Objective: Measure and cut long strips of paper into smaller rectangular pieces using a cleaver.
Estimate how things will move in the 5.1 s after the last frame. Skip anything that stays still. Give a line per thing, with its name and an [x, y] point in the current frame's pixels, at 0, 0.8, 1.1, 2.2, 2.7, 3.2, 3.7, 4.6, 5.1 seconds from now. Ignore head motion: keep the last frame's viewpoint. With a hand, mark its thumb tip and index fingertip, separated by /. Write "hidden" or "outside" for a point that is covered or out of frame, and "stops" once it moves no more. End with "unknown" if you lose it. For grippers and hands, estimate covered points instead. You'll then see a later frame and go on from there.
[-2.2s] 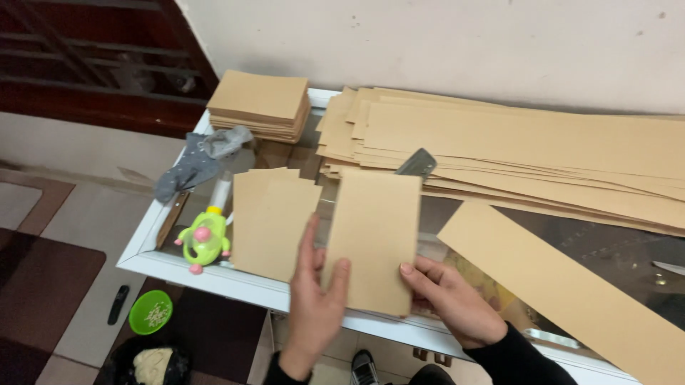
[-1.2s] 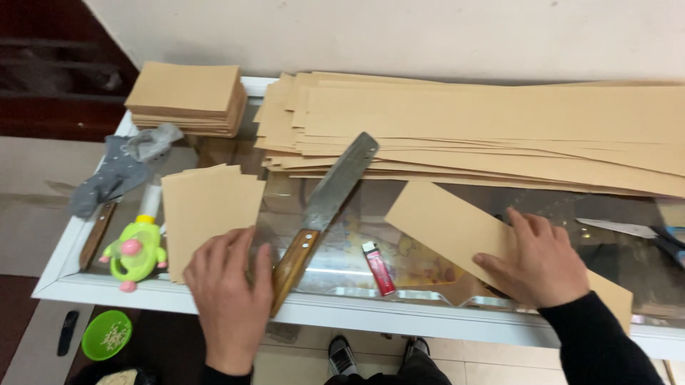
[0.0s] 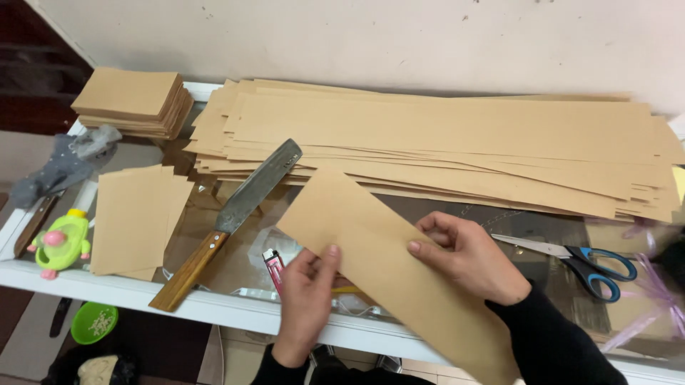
medium brown paper strip: [401, 274] [398, 261] [401, 264] [404, 262] [404, 263] [400, 262] [396, 258] [397, 261] [402, 264]
red lighter: [276, 272] [276, 272] [276, 272] [276, 272] [276, 272] [276, 272] [303, 266] [347, 208] [347, 228]
left hand: [334, 252]/[342, 252] [403, 298]/[413, 253] [424, 305]/[417, 263] [361, 269]/[360, 233] [361, 272]/[360, 235] [357, 275]/[356, 240] [304, 274]/[286, 236] [346, 212]/[346, 203] [345, 238]/[351, 227]
right hand: [415, 248]/[413, 247] [459, 267]/[454, 281] [463, 259]/[454, 280] [457, 268]/[457, 283] [456, 268]/[459, 283] [369, 278]/[370, 246] [345, 291]/[353, 248] [339, 285]/[351, 251] [350, 276]/[363, 251]

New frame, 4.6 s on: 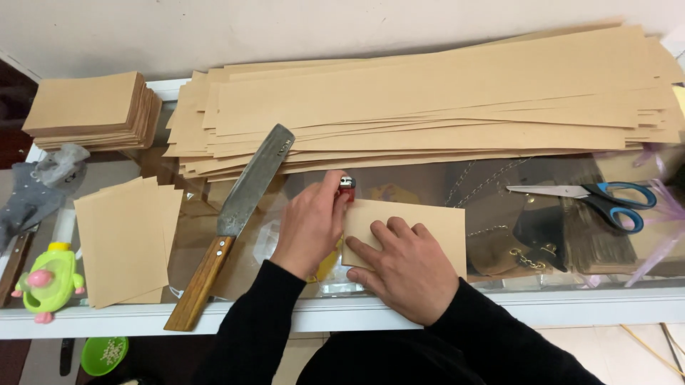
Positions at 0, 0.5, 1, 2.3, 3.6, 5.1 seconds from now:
medium brown paper strip: [405, 237] [411, 239] [406, 239] [362, 265] [443, 205] [441, 208]
wooden-handled cleaver: [231, 224] [231, 224] [231, 224] [231, 224] [273, 248] [270, 251]
red lighter: [345, 192] [347, 213] [323, 273] hidden [268, 293] [268, 293]
left hand: [343, 197]/[342, 187] [348, 223]/[352, 211] [327, 280]/[328, 256] [318, 261]/[323, 251] [266, 279]/[247, 252] [264, 282]/[244, 256]
right hand: [350, 272]/[355, 236] [359, 261]/[367, 234] [369, 260]/[376, 225] [387, 276]/[387, 277] [458, 210]/[451, 224] [455, 212]/[450, 227]

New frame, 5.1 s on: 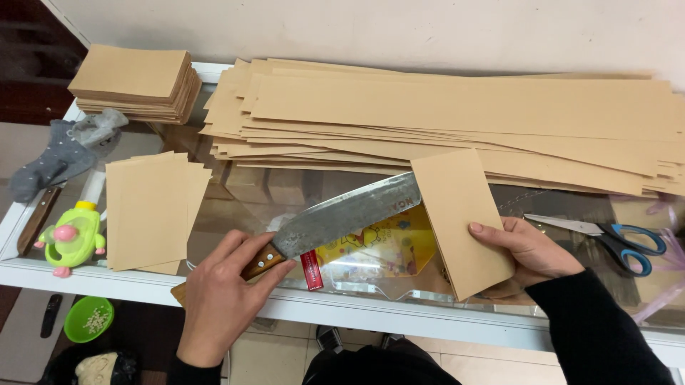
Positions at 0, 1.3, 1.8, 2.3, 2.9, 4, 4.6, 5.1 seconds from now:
medium brown paper strip: [463, 222] [455, 223] [430, 244] [458, 240] [425, 252] [438, 265] [420, 277] [419, 274]
wooden-handled cleaver: [296, 237] [304, 237] [363, 223] [309, 238] [343, 238] [297, 247] [350, 242] [256, 219]
left hand: [289, 266]/[273, 238] [300, 262]/[284, 234] [351, 250]/[337, 223] [301, 266]/[289, 234] [330, 264]/[320, 233] [290, 274]/[278, 239] [335, 268]/[326, 235] [251, 248]/[232, 220]
right hand: [479, 228]/[469, 242] [471, 232]/[467, 243] [443, 256]/[440, 264] [472, 251]/[471, 260] [442, 263]/[440, 270] [454, 275]/[453, 278] [438, 286]/[443, 292] [435, 282]/[444, 290]

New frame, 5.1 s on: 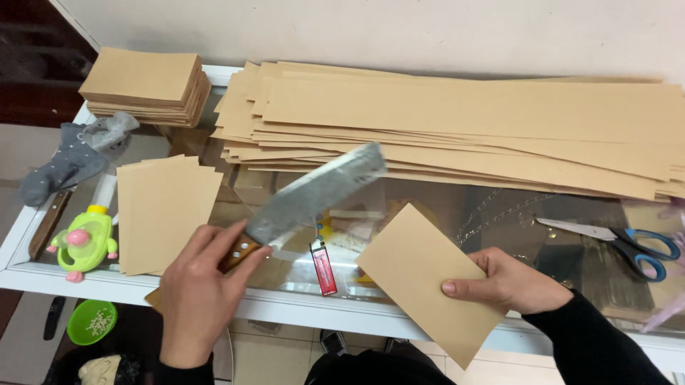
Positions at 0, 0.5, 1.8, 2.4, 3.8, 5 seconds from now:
medium brown paper strip: [433, 282] [424, 228] [180, 215] [165, 222] stops
long brown paper strip: [466, 112] [466, 112] [454, 100] [444, 134] [486, 218] [458, 242]
left hand: [267, 254]/[248, 225] [274, 248]/[249, 227] [211, 246]/[192, 228] [310, 209]/[279, 187] [269, 176]/[264, 167] [528, 290]/[529, 257]
right hand: [449, 290]/[457, 298] [435, 235]/[426, 248] [379, 129]/[383, 110] [332, 212]/[329, 189] [599, 203]/[586, 205] [552, 274]/[544, 283]

